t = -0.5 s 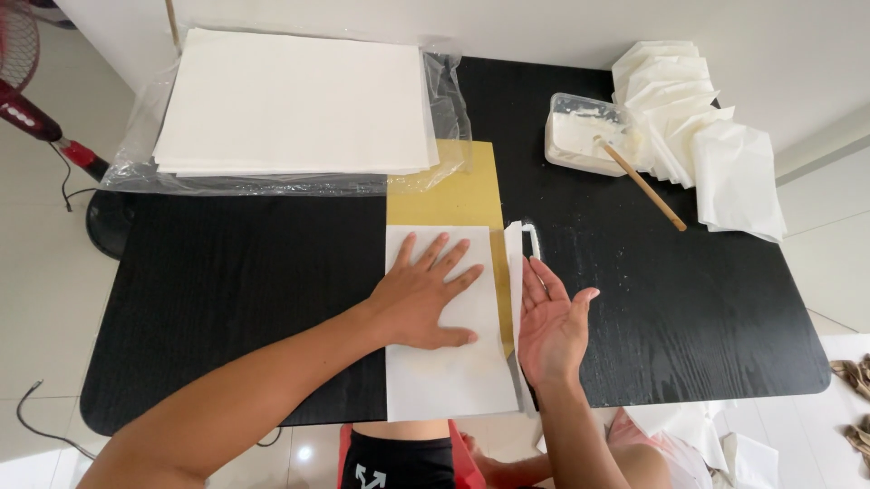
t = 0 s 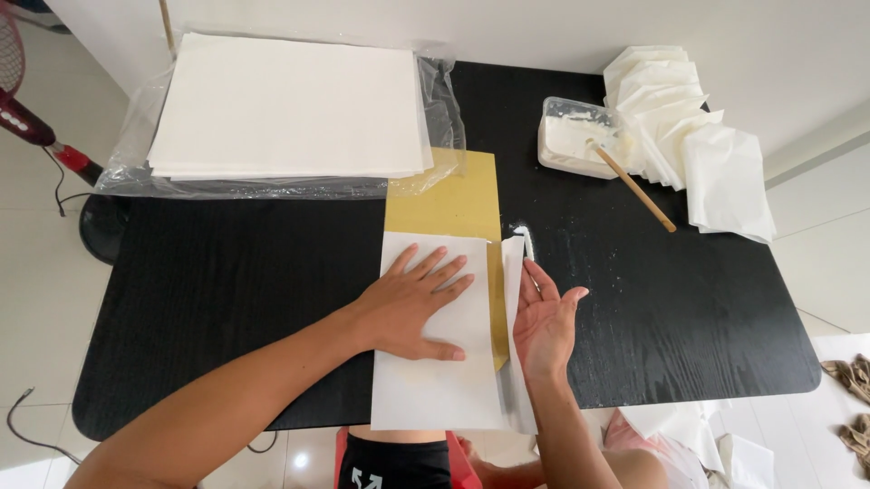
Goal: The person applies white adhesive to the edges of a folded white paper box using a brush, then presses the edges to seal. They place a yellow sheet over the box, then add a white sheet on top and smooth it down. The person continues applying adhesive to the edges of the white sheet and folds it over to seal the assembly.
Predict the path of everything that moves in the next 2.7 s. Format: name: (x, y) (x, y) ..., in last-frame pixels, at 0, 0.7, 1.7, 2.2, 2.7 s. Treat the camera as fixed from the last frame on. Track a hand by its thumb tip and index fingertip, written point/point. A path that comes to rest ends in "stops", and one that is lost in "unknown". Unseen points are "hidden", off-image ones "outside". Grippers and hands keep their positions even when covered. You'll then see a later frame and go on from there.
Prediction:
left hand: (467, 361)/(473, 279) (452, 372)/(475, 308) (458, 360)/(475, 277) (467, 299)/(479, 260) (469, 306)/(476, 254)
right hand: (590, 295)/(529, 261) (585, 286)/(527, 258) (507, 284)/(493, 252) (487, 362)/(501, 299) (470, 387)/(499, 299)

